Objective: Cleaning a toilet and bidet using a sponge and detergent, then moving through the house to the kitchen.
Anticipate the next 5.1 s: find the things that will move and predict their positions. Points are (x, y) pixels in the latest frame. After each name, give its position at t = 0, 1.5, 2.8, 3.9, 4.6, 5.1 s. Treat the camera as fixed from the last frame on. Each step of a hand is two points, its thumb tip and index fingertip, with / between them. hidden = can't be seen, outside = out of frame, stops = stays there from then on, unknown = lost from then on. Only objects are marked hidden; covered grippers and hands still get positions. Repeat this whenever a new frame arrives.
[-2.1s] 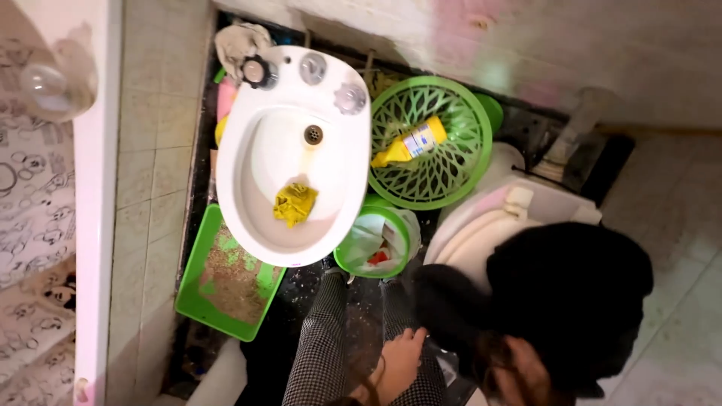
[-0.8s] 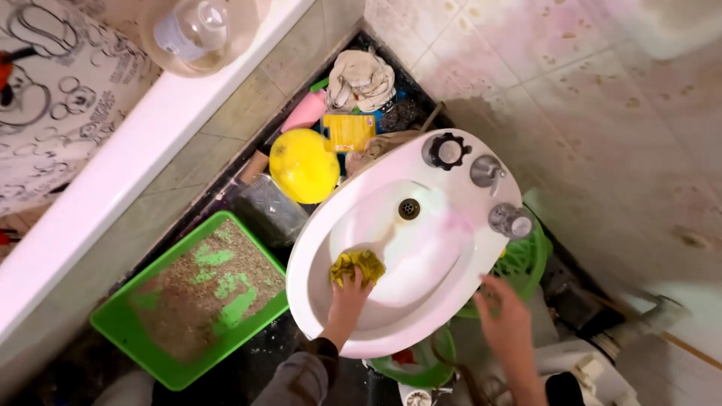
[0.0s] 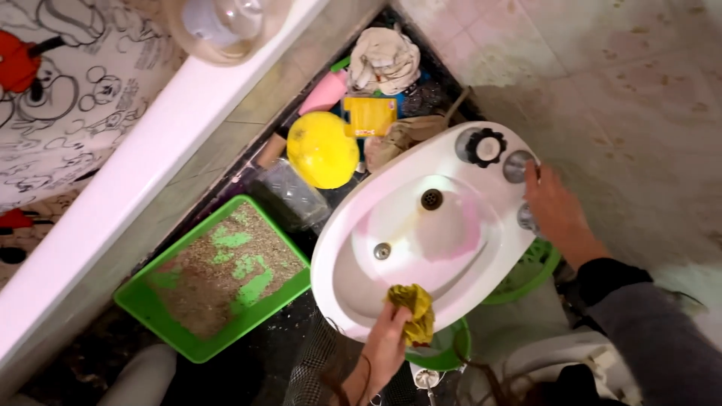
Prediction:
yellow cloth: (412, 311) (412, 312) (417, 324) (417, 321) (414, 316) (415, 331)
left hand: (400, 330)/(411, 319) (401, 335)/(408, 318) (408, 351)/(416, 329) (409, 347)/(416, 327) (406, 344)/(413, 323) (403, 372)/(418, 346)
right hand: (531, 195)/(532, 164) (465, 161)/(481, 127) (465, 168)/(478, 127) (467, 156)/(490, 127) (488, 160)/(474, 142) (522, 309)/(557, 278)

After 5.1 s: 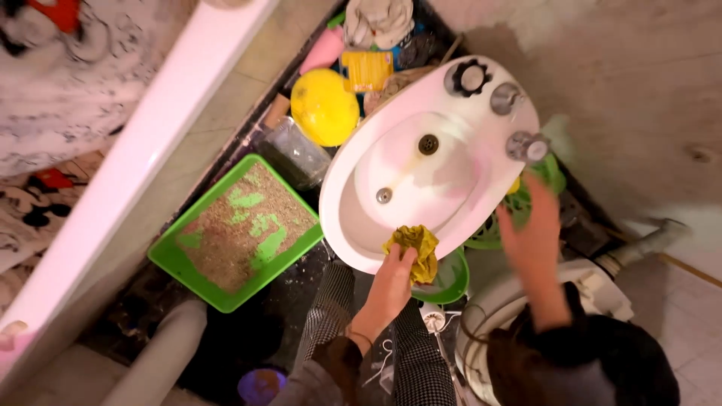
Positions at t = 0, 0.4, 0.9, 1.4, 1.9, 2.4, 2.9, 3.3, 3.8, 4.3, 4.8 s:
yellow cloth: (414, 251) (408, 301) outside outside outside outside outside outside outside hidden hidden
yellow and blue sponge: hidden hidden hidden outside outside outside outside outside outside outside (416, 234)
left hand: (402, 276)/(414, 254) (388, 348)/(404, 322) outside outside outside outside outside outside outside outside (408, 252)/(407, 231)
right hand: (499, 211)/(526, 178) (470, 343)/(490, 321) (433, 367)/(433, 349) (307, 359)/(294, 340) outside outside outside outside outside outside (469, 344)/(464, 329)

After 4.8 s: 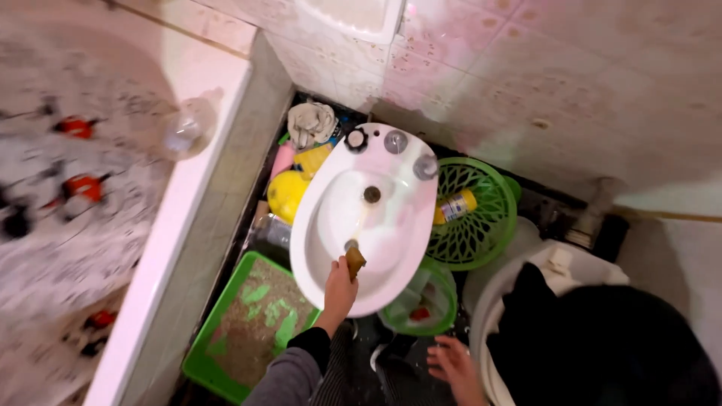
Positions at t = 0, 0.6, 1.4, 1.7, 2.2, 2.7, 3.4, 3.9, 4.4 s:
yellow and blue sponge: (354, 262) (402, 213) (400, 243) (376, 266) (401, 244) (418, 233) (391, 280) (352, 290) (336, 282)
left hand: (354, 279)/(346, 261) (395, 228)/(395, 219) (397, 244)/(394, 238) (378, 261)/(376, 257) (402, 247)/(397, 253) (419, 231)/(408, 222) (389, 277)/(387, 261) (349, 292)/(357, 283) (347, 281)/(349, 275)
right hand: (442, 349)/(439, 338) (435, 352)/(433, 352) (424, 306)/(421, 300) (429, 271)/(425, 267) (452, 277)/(447, 272) (454, 279)/(448, 274) (446, 280)/(436, 279) (430, 284)/(421, 283) (421, 272)/(411, 272)

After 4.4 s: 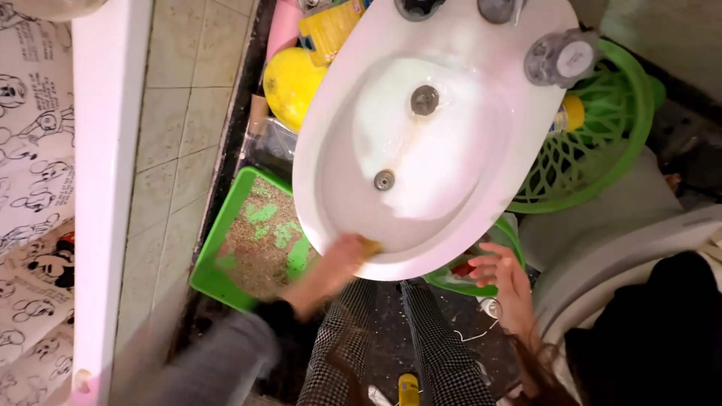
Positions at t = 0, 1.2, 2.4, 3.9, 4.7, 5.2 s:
yellow and blue sponge: (363, 249) (382, 38) (487, 27) outside (516, 45) (538, 115)
left hand: (379, 251)/(383, 238) (383, 59)/(384, 14) (471, 59)/(472, 18) (462, 25)/outside (495, 72)/(538, 33) (535, 149)/(540, 110)
right hand: (507, 257)/(483, 247) (490, 240)/(466, 230) (499, 230)/(468, 218) (594, 148)/(565, 139) (594, 179)/(561, 169) (594, 191)/(561, 181)

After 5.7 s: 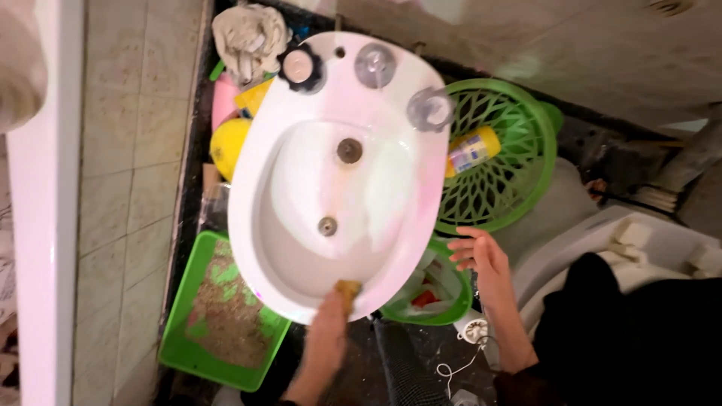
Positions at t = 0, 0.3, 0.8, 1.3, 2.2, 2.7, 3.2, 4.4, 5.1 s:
yellow and blue sponge: (346, 295) (287, 240) (363, 182) (314, 226) (345, 153) (339, 144) (339, 152) (332, 139) (302, 202)
left hand: (340, 314)/(342, 290) (294, 262)/(291, 257) (358, 197)/(358, 178) (318, 239)/(316, 228) (341, 170)/(347, 158) (335, 166)/(341, 157) (337, 169)/(338, 158) (321, 160)/(323, 142) (309, 232)/(303, 223)
right hand: (480, 237)/(459, 232) (443, 238)/(425, 235) (429, 230)/(413, 228) (421, 231)/(405, 230) (420, 225)/(404, 224) (405, 215)/(389, 214) (399, 203)/(384, 203) (405, 204)/(389, 204) (412, 204)/(391, 204)

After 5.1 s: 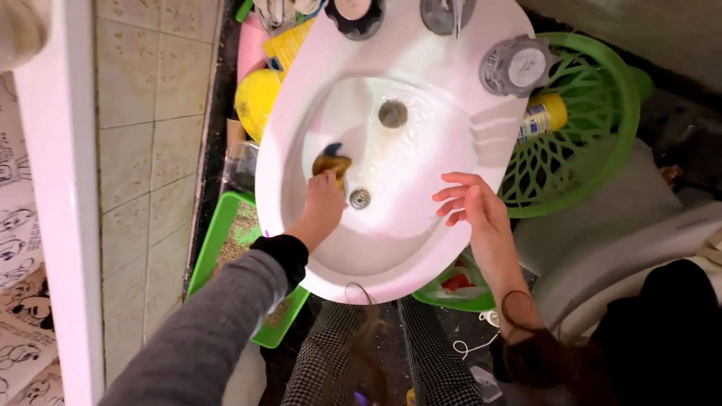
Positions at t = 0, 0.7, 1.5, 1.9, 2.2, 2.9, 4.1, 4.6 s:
yellow and blue sponge: (331, 167) (374, 252) (358, 244) (415, 112) (388, 106) (361, 93) (392, 265) (454, 214)
left hand: (337, 201)/(330, 191) (383, 251)/(378, 254) (360, 249)/(361, 239) (421, 130)/(428, 112) (371, 128)/(375, 108) (349, 98)/(361, 92) (395, 283)/(391, 268) (462, 231)/(448, 219)
right hand: (475, 182)/(445, 179) (467, 190)/(438, 187) (469, 175)/(441, 173) (467, 177)/(442, 176) (448, 174)/(423, 174) (457, 197)/(430, 203) (532, 245)/(508, 241) (567, 267)/(546, 256)

